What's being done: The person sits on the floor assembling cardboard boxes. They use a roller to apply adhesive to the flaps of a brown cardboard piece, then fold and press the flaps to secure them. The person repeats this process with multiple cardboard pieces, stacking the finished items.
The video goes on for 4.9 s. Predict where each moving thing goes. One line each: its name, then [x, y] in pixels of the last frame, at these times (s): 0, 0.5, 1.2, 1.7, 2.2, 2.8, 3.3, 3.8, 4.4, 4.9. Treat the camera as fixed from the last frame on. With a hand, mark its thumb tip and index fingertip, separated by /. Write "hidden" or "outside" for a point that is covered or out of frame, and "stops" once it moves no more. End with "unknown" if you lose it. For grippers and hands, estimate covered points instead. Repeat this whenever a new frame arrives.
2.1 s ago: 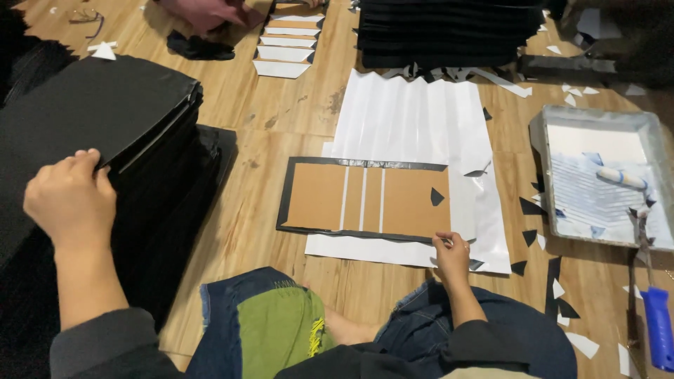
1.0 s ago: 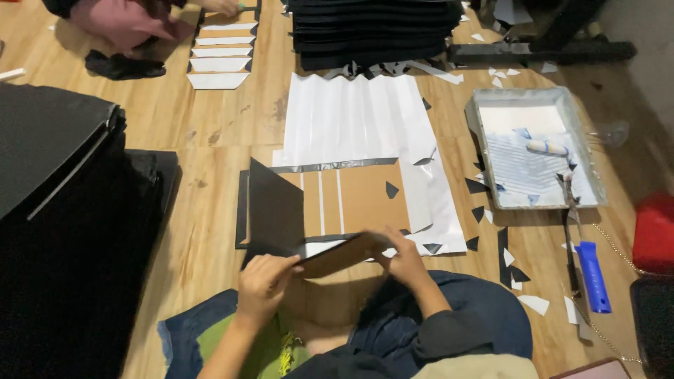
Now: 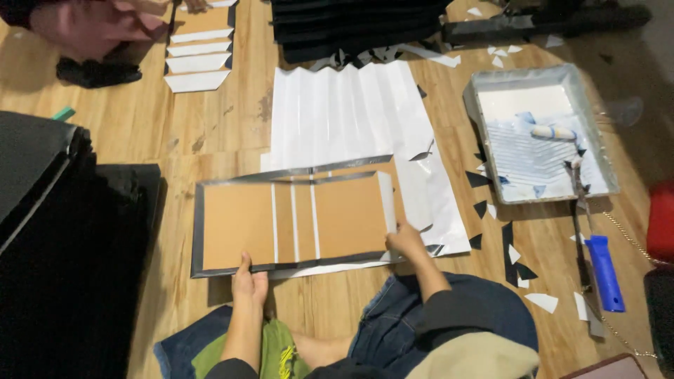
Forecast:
black and brown cardboard piece with white flap: [295, 220] [301, 207] [304, 204] [301, 213] [301, 213] [301, 213] [301, 213] hidden hidden hidden
black and brown cardboard piece with white flap: hidden hidden hidden hidden hidden [271, 242] [275, 203] [292, 204] stops
right hand: [388, 230]/[396, 217] [395, 222]/[401, 219] [401, 223]/[404, 220] [390, 237]/[412, 216] [390, 240]/[403, 229] [368, 248]/[368, 241] [390, 224]/[392, 221] [393, 218]/[405, 211] [395, 227]/[396, 220] [394, 226]/[395, 219]

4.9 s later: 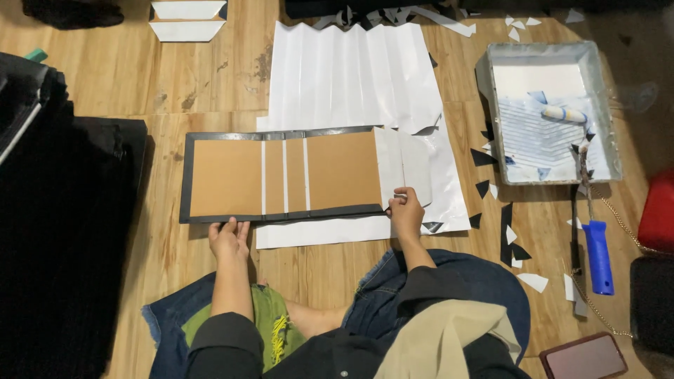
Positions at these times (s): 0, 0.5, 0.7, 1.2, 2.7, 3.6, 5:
black and brown cardboard piece with white flap: hidden hidden outside outside [259, 189] [268, 180] [277, 170]
left hand: [233, 221]/[220, 220] [225, 221]/[212, 224] [136, 197]/[110, 187] outside [228, 221]/[240, 218] [237, 221]/[224, 217] unknown
right hand: [394, 202]/[396, 195] [392, 202]/[395, 193] [393, 199]/[400, 190] [396, 197]/[397, 190] [386, 200]/[398, 187] [377, 202]/[385, 180] [368, 204]/[381, 178]

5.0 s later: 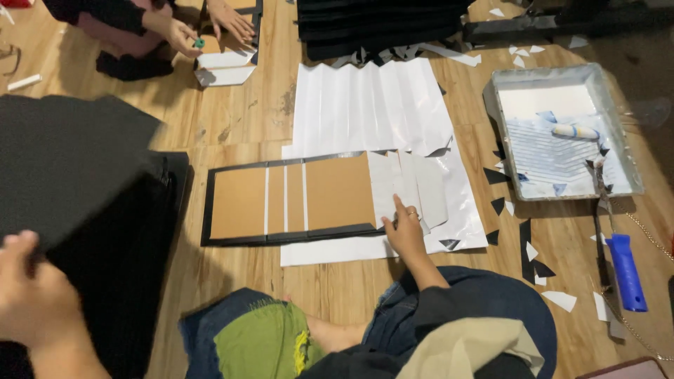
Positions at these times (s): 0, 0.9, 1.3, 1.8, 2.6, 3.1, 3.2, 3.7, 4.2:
black and brown cardboard piece with white flap: hidden [305, 253] [270, 209] [269, 201] stops
black and brown cardboard piece with white flap: hidden [64, 133] [64, 133] [64, 133] [64, 133] [52, 145] [50, 147] [41, 155] [249, 236]
right hand: [383, 221]/[395, 196] [392, 236]/[382, 235] [410, 222]/[409, 212] [376, 215]/[379, 211] [368, 233]/[367, 219] [370, 240]/[368, 225] [369, 245]/[368, 228] [358, 263]/[356, 247] [369, 249]/[396, 208]

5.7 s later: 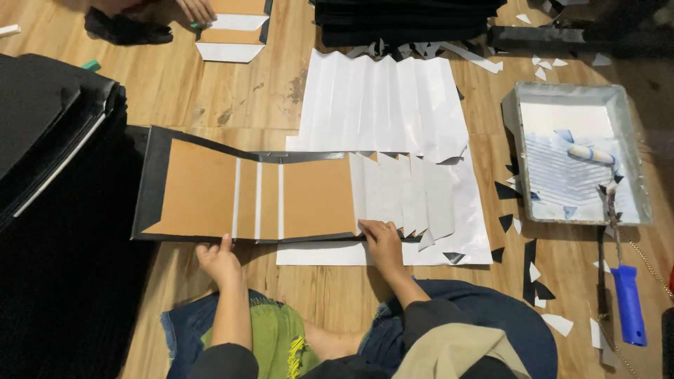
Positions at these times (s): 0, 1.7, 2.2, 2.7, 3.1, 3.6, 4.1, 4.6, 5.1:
black and brown cardboard piece with white flap: [256, 199] [250, 203] [251, 197] [250, 198] [268, 206] stops
black and brown cardboard piece with white flap: [32, 116] [32, 116] [32, 116] [32, 116] [32, 116] [32, 116] outside [16, 124] [254, 217]
right hand: [366, 233]/[358, 224] [390, 230]/[396, 222] [404, 244]/[406, 244] [401, 234]/[406, 235] [419, 239]/[436, 243] [410, 251]/[423, 248] [387, 256]/[387, 251] [380, 252]/[378, 254] [426, 212]/[435, 206]

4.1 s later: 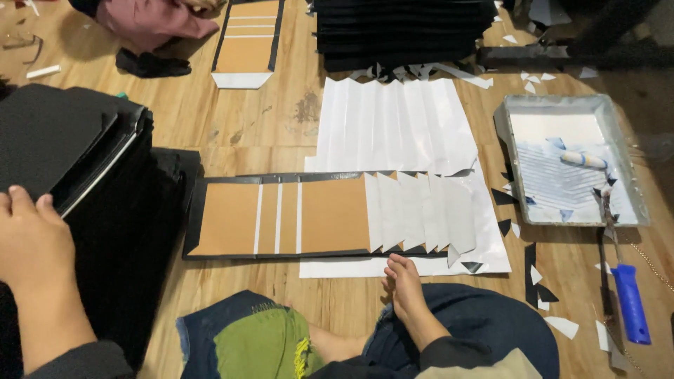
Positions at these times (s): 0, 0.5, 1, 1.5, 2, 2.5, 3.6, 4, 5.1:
paint roller with blue handle: [613, 236] [613, 236] [613, 236] [613, 236] [613, 236] [613, 236] [613, 236] [609, 239] [563, 161]
black and brown cardboard piece with white flap: [47, 142] [64, 145] [264, 225] [292, 235] [264, 193] [264, 210] stops
left hand: [42, 194]/[12, 186] [39, 207]/[42, 196] [306, 263]/[315, 264] [266, 251]/[264, 243] [224, 244]/[217, 244] [228, 250]/[222, 257] [316, 264]/[319, 239] stops
right hand: [391, 261]/[391, 257] [383, 258]/[382, 260] [424, 216]/[433, 211] [398, 260]/[395, 257] [368, 218]/[398, 207] [363, 242]/[363, 218] [443, 219]/[458, 193] [629, 296]/[596, 305] [570, 195]/[574, 186]

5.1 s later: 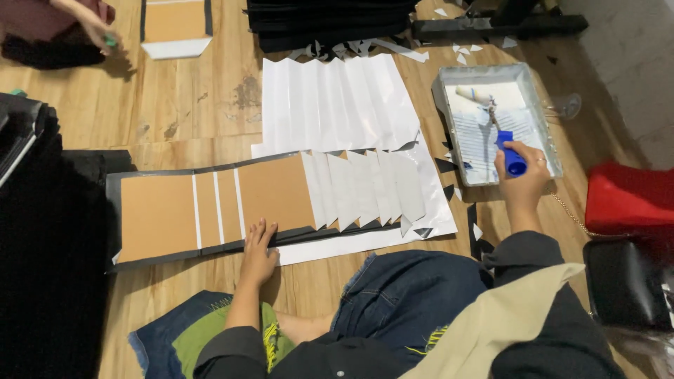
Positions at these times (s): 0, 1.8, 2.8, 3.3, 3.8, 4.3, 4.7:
paint roller with blue handle: [496, 124] [416, 194] [429, 164] [388, 142] [377, 130] [451, 152] [484, 177]
left hand: [273, 250]/[275, 225] [307, 237]/[267, 207] stops
right hand: [504, 154]/[506, 147] [530, 165]/[515, 175] [488, 113]/[488, 138] [431, 94]/[439, 99] [423, 82]/[437, 83] [528, 105]/[527, 118] [547, 138]/[555, 148]

